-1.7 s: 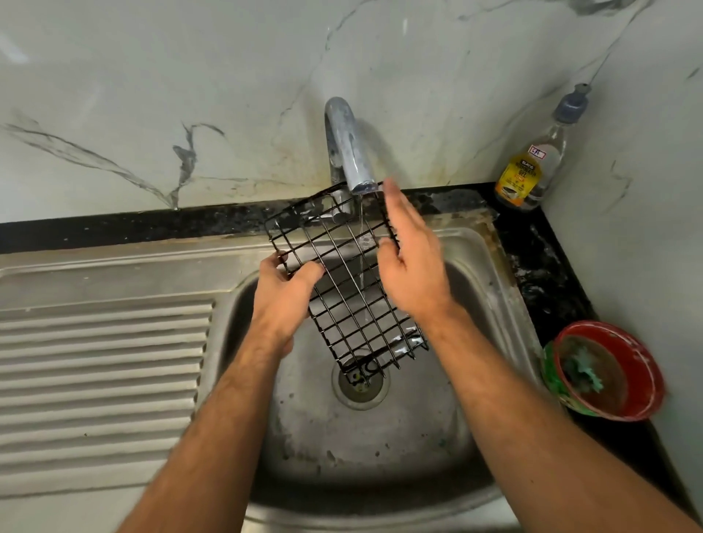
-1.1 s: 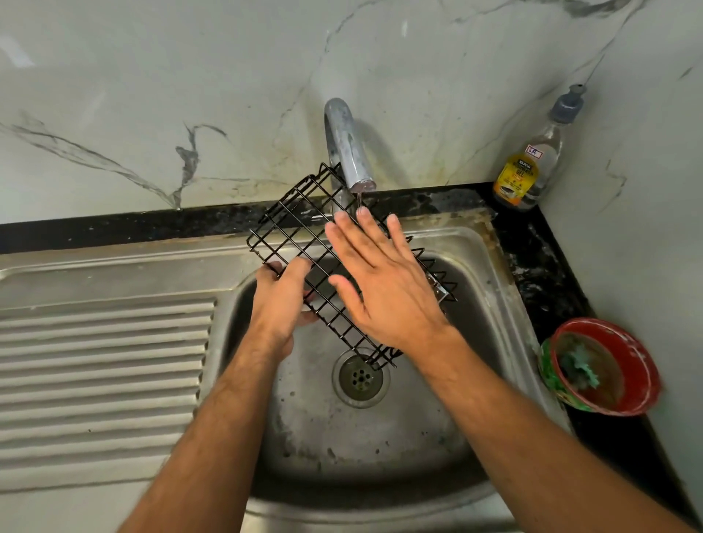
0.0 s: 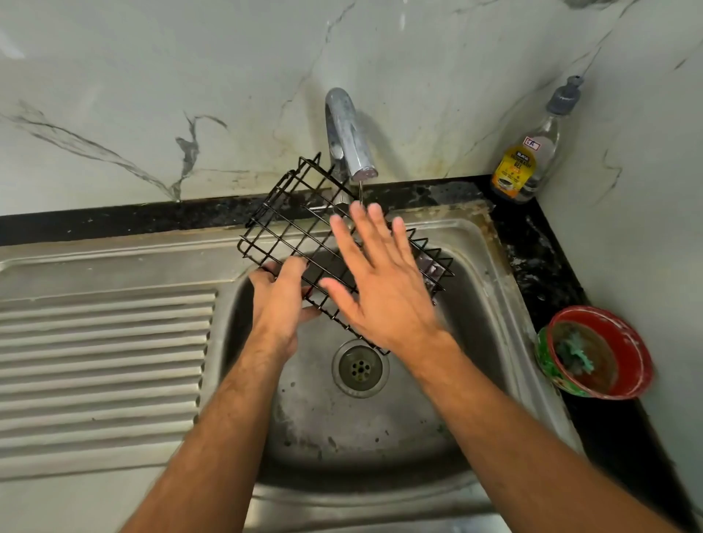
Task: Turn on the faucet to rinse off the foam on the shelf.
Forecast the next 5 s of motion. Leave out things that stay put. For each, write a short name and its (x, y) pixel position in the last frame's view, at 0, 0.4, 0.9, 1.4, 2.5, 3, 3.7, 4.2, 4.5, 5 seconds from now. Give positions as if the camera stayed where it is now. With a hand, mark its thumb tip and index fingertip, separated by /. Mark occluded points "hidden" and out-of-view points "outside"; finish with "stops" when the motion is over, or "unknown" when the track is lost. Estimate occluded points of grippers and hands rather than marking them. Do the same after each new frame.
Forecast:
black wire shelf basket: (335, 253) (334, 251) (331, 242) (323, 245) (295, 242) (305, 227) (325, 243) (355, 296) (362, 304) (379, 300)
left hand: (303, 260)/(292, 266) (297, 261)/(281, 267) (294, 267)/(282, 277) (290, 271)/(280, 285) (280, 287)/(293, 286) (286, 270)/(296, 272) (302, 266)/(284, 280) (350, 200)/(336, 219) (362, 223)/(361, 230) (382, 197)/(381, 203)
right hand: (327, 273)/(342, 214) (377, 280)/(375, 242) (323, 262)/(345, 207) (356, 276)/(367, 238) (326, 269)/(361, 212) (337, 269)/(347, 226) (354, 275)/(362, 225) (404, 267)/(396, 285) (411, 283)/(385, 314) (417, 311)/(407, 331)

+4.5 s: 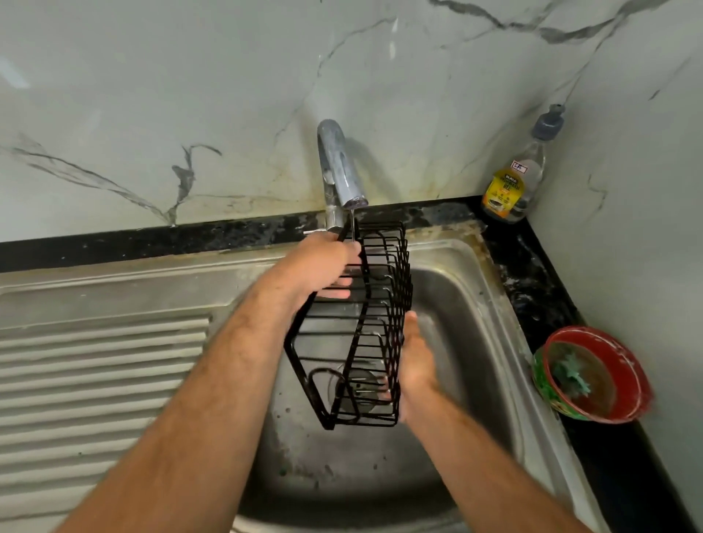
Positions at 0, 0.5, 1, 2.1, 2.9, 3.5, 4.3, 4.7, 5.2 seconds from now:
black wire shelf basket: (357, 327) (373, 324) (385, 333) (356, 306) (372, 294) (355, 289) (339, 309) (341, 323) (342, 308)
left hand: (355, 247)/(355, 253) (374, 222)/(373, 228) (376, 271)/(405, 279) (353, 237)/(375, 233) (344, 218)/(372, 237) (303, 232)/(325, 250) (346, 226)/(360, 250) (358, 231)/(377, 253) (312, 219)/(308, 254)
right hand: (405, 306)/(380, 336) (412, 334)/(402, 356) (406, 370)/(389, 363) (372, 255)/(399, 252) (397, 269)/(418, 287) (360, 277)/(395, 280) (314, 326)/(373, 290) (359, 233)/(345, 211) (318, 221)/(335, 263)

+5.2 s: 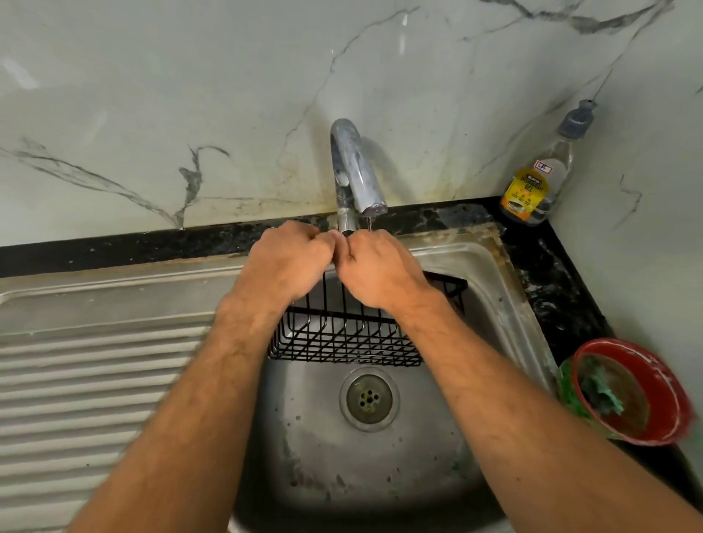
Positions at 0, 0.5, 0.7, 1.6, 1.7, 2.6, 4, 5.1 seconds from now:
black wire shelf basket: (357, 319) (349, 310) (346, 310) (371, 333) (375, 329) (369, 331) (372, 323) (371, 325)
left hand: (326, 224)/(321, 262) (349, 232)/(331, 261) (339, 226)/(327, 271) (348, 234)/(351, 270) (355, 232)/(351, 269) (298, 240)/(310, 285) (281, 245)/(306, 278) (333, 254)/(347, 276)
right hand: (331, 226)/(349, 271) (356, 227)/(381, 259) (364, 215)/(390, 248) (354, 234)/(379, 261) (356, 228)/(380, 257) (335, 276)/(328, 246) (321, 284)/(314, 248) (357, 232)/(392, 259)

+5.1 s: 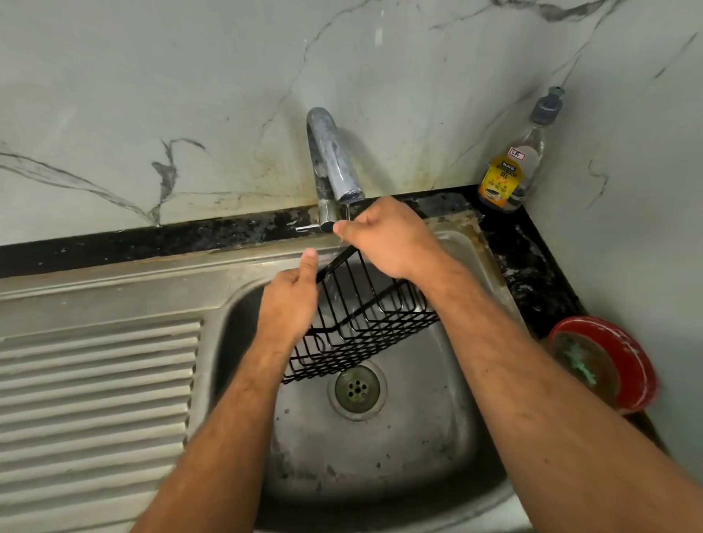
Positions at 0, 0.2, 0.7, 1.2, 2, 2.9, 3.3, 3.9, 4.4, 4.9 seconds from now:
black wire shelf basket: (354, 313) (364, 320) (360, 319) (362, 313) (355, 305) (333, 321) (326, 306) (354, 325) (342, 300) (356, 305)
left hand: (314, 245)/(328, 266) (323, 233)/(350, 254) (338, 236)/(333, 261) (340, 230)/(329, 279) (346, 233)/(324, 265) (325, 232)/(327, 267) (291, 241)/(302, 280) (304, 235)/(306, 250) (249, 284)/(259, 297) (270, 213)/(281, 241)
right hand: (337, 221)/(372, 247) (322, 214)/(341, 243) (342, 227)/(365, 255) (362, 228)/(385, 267) (349, 228)/(365, 274) (331, 221)/(358, 248) (360, 207)/(344, 226) (337, 228)/(348, 226) (320, 257)/(361, 262) (332, 260)/(370, 271)

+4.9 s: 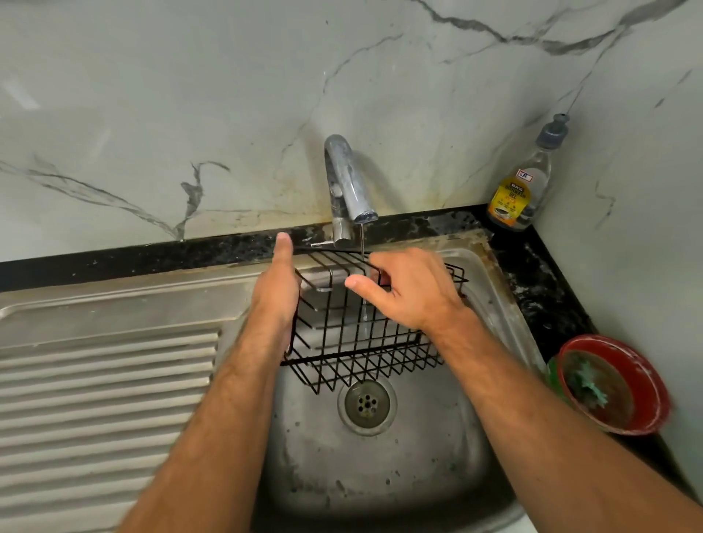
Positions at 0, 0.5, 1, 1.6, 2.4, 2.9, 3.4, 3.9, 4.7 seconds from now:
black wire shelf basket: (368, 319) (366, 330) (349, 325) (335, 314) (357, 333) (358, 338) (356, 320) (353, 339) (338, 342)
left hand: (289, 231)/(297, 256) (287, 237)/(313, 259) (264, 273)/(291, 291) (243, 297)/(256, 325) (272, 302)/(294, 334) (331, 280)/(322, 287) (369, 239)/(364, 258) (369, 230)/(364, 255) (300, 242)/(329, 270)
right hand: (346, 275)/(381, 286) (313, 295)/(307, 243) (293, 283)/(292, 255) (399, 234)/(411, 246) (382, 287)/(398, 257) (388, 271)/(391, 271) (385, 253)/(391, 259) (362, 265)/(365, 269) (372, 234)/(369, 262)

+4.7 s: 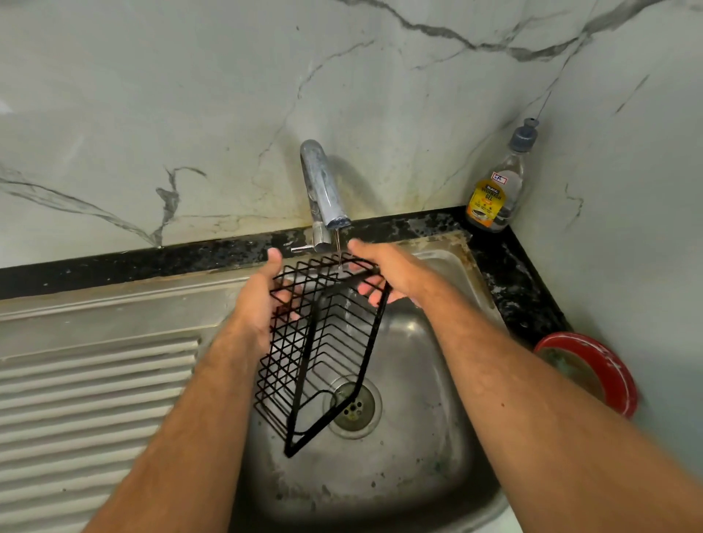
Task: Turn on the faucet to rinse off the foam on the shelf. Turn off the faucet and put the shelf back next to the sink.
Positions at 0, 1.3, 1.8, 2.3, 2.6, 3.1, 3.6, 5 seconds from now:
black wire shelf basket: (319, 346) (353, 355) (343, 367) (347, 367) (350, 364) (347, 356) (360, 358) (337, 395)
left hand: (278, 248)/(308, 275) (270, 380)/(282, 340) (285, 378)/(270, 366) (288, 377)/(274, 373) (292, 371)/(278, 374) (286, 364)/(280, 363) (297, 373)/(280, 363) (311, 391)/(283, 345)
right hand: (350, 238)/(350, 266) (357, 277)/(356, 284) (354, 255)/(350, 257) (319, 254)/(317, 247) (303, 255)/(304, 236) (314, 234)/(320, 237) (389, 291)/(410, 292) (369, 392)/(388, 334)

